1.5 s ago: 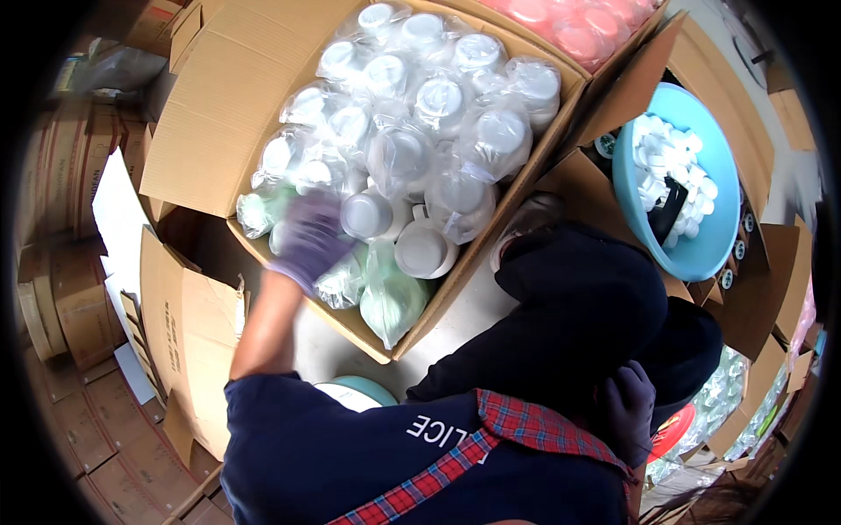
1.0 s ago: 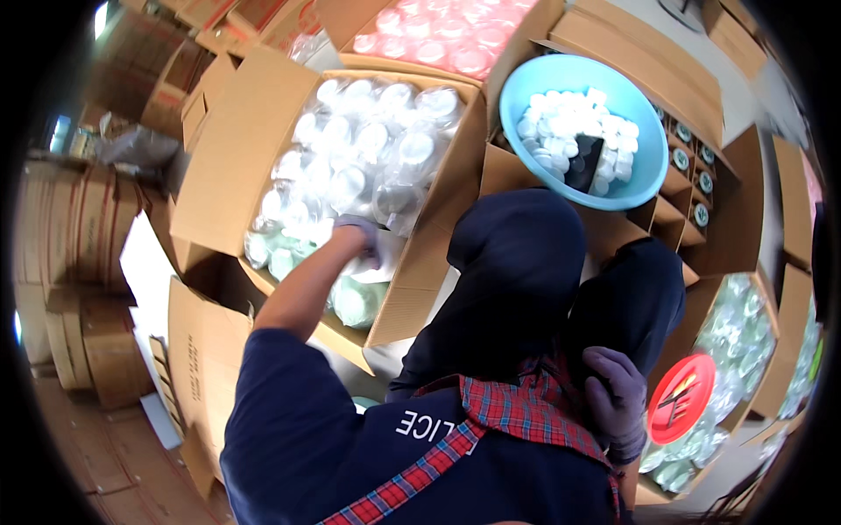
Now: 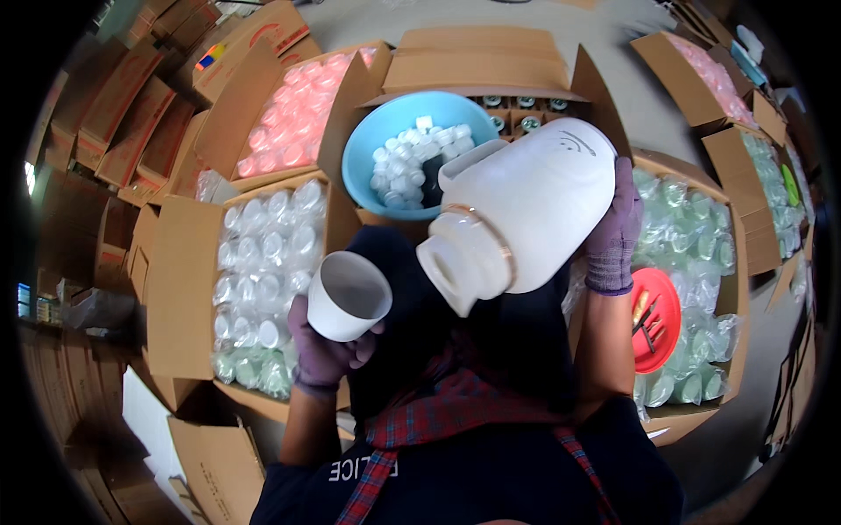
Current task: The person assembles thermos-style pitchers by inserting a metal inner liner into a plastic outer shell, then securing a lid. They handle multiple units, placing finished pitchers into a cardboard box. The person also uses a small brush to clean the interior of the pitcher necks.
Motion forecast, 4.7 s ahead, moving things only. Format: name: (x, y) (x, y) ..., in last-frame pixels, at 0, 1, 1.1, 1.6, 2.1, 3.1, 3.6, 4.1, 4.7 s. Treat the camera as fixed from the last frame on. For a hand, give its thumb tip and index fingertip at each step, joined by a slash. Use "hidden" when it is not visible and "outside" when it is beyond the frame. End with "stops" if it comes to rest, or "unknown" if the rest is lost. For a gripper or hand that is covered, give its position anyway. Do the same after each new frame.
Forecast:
white pitcher shell with handle: (523, 213) (540, 228) (531, 236) (453, 323) (443, 300) (450, 276) stops
white cup-shaped lid: (348, 297) (402, 168) (428, 187) stops
gray base cap with black center: hidden hidden hidden (446, 265) (431, 242) (428, 161) (428, 166) (421, 166) (421, 166)
left hand: (315, 308)/(360, 288) (404, 189)/(373, 145) (400, 189)/(368, 147) (386, 256)/(414, 232) (385, 250)/(403, 184) (423, 169)/(420, 148) (430, 172)/(425, 151) (388, 162)/(365, 159) (403, 201)/(386, 164)
right hand: (603, 167)/(585, 173) (579, 180)/(550, 177) (578, 173)/(551, 175) (462, 276)/(454, 219) (462, 241)/(445, 196) (441, 174)/(454, 130) (447, 165)/(459, 141) (564, 163)/(576, 149) (568, 150)/(581, 136)

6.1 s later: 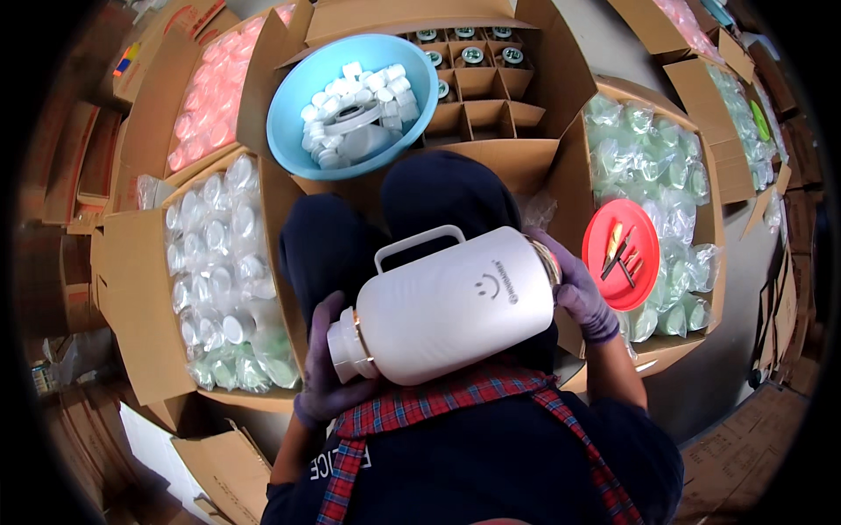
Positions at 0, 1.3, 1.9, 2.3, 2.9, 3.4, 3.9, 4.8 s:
white pitcher shell with handle: (447, 306) (549, 306) (419, 285) (408, 271) (410, 290) (414, 300) (386, 277) (403, 298)
gray base cap with black center: (352, 119) (352, 119) (352, 119) (373, 88) (382, 215) (393, 221) (370, 189) (382, 223)
silvery thermos liner: (545, 262) (519, 364) (449, 297) (406, 256) hidden hidden hidden hidden
left hand: (390, 381)/(332, 296) (513, 419)/(539, 362) (305, 200)/(289, 173) (354, 136)/(359, 114) (336, 250)/(371, 215) (346, 264)/(378, 241) (329, 209)/(340, 180) (335, 222)/(354, 189)
right hand: (559, 291)/(526, 232) (562, 242)/(527, 220) (407, 285)/(421, 251) (417, 84)/(420, 82) (444, 229)/(406, 203) (448, 240)/(415, 227) (428, 319)/(384, 236) (442, 354)/(400, 240)

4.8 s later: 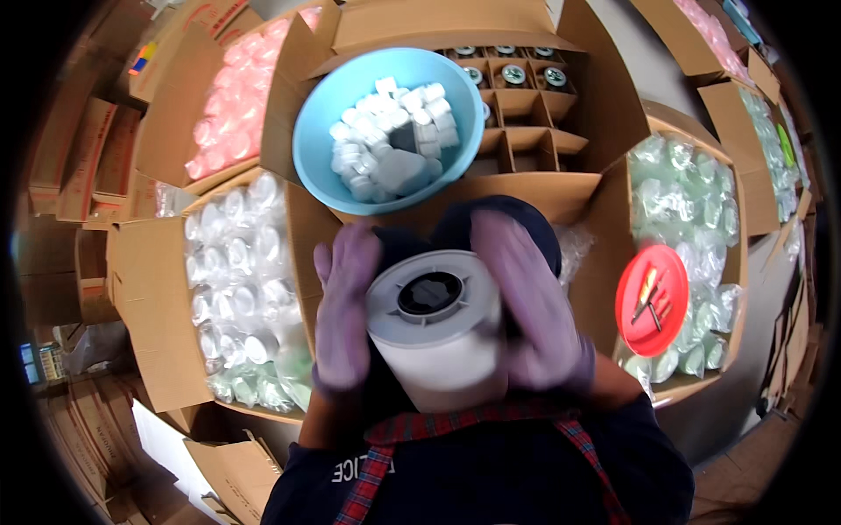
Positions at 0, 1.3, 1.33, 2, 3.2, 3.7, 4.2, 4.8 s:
white pitcher shell with handle: (440, 352) (460, 362) (458, 363) (436, 355) (460, 404) (475, 384) (437, 322) (440, 326)
gray base cap with black center: (432, 298) (515, 418) (512, 419) (494, 378) (517, 450) (535, 410) (445, 293) hidden
small hand tool: hidden hidden hidden hidden (507, 457) (536, 382) hidden hidden
left hand: (376, 280)/(396, 238) (442, 422)/(424, 410) (438, 425)/(421, 413) (412, 402)/(404, 385) (440, 403)/(438, 385) (465, 438)/(448, 434) (366, 377)/(387, 367) (385, 358)/(388, 322)
right hand: (486, 439)/(455, 329) (528, 411)/(516, 392) (527, 411)/(511, 396) (632, 309)/(636, 300) (535, 460)/(525, 454) (547, 387)/(554, 372) (657, 303)/(664, 302) (447, 117)/(432, 101)

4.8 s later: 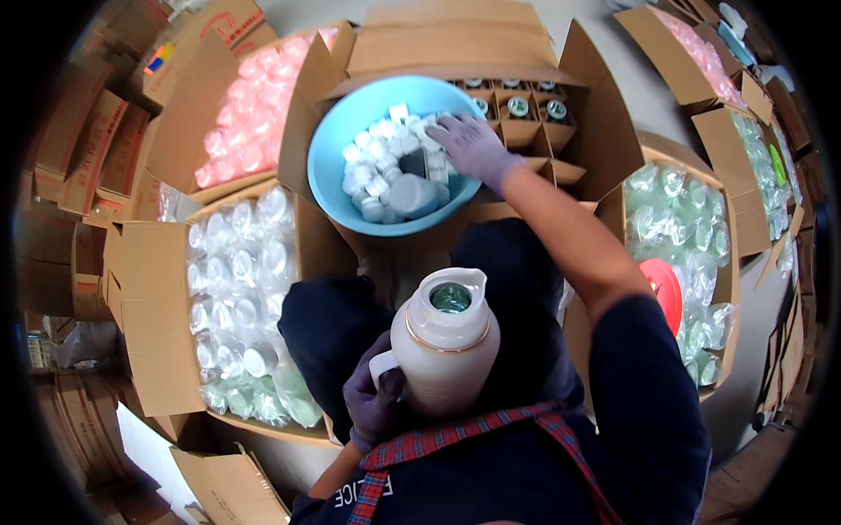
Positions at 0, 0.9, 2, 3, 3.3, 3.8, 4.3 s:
white pitcher shell with handle: (443, 348) (429, 343) (447, 372) (453, 368) stops
white cup-shaped lid: (413, 196) (413, 196) (456, 298) (450, 289) stops
red plastic bowl: (662, 294) (662, 294) (662, 294) (655, 355) (653, 367) (691, 371) (691, 371)
clear plastic bag: hidden hidden hidden hidden hidden (687, 207) (502, 116)
left hand: (394, 375)/(394, 343) (382, 378)/(396, 363) (448, 433)/(435, 396) (304, 270)/(310, 256) (315, 282)/(317, 263) (278, 308)/(275, 289) (475, 171)/(445, 104)
right hand: (450, 150)/(436, 134) (456, 345)/(385, 270) (468, 311)/(460, 261) (669, 369)/(675, 353) (671, 383)/(676, 369) (677, 206)/(679, 207) outside

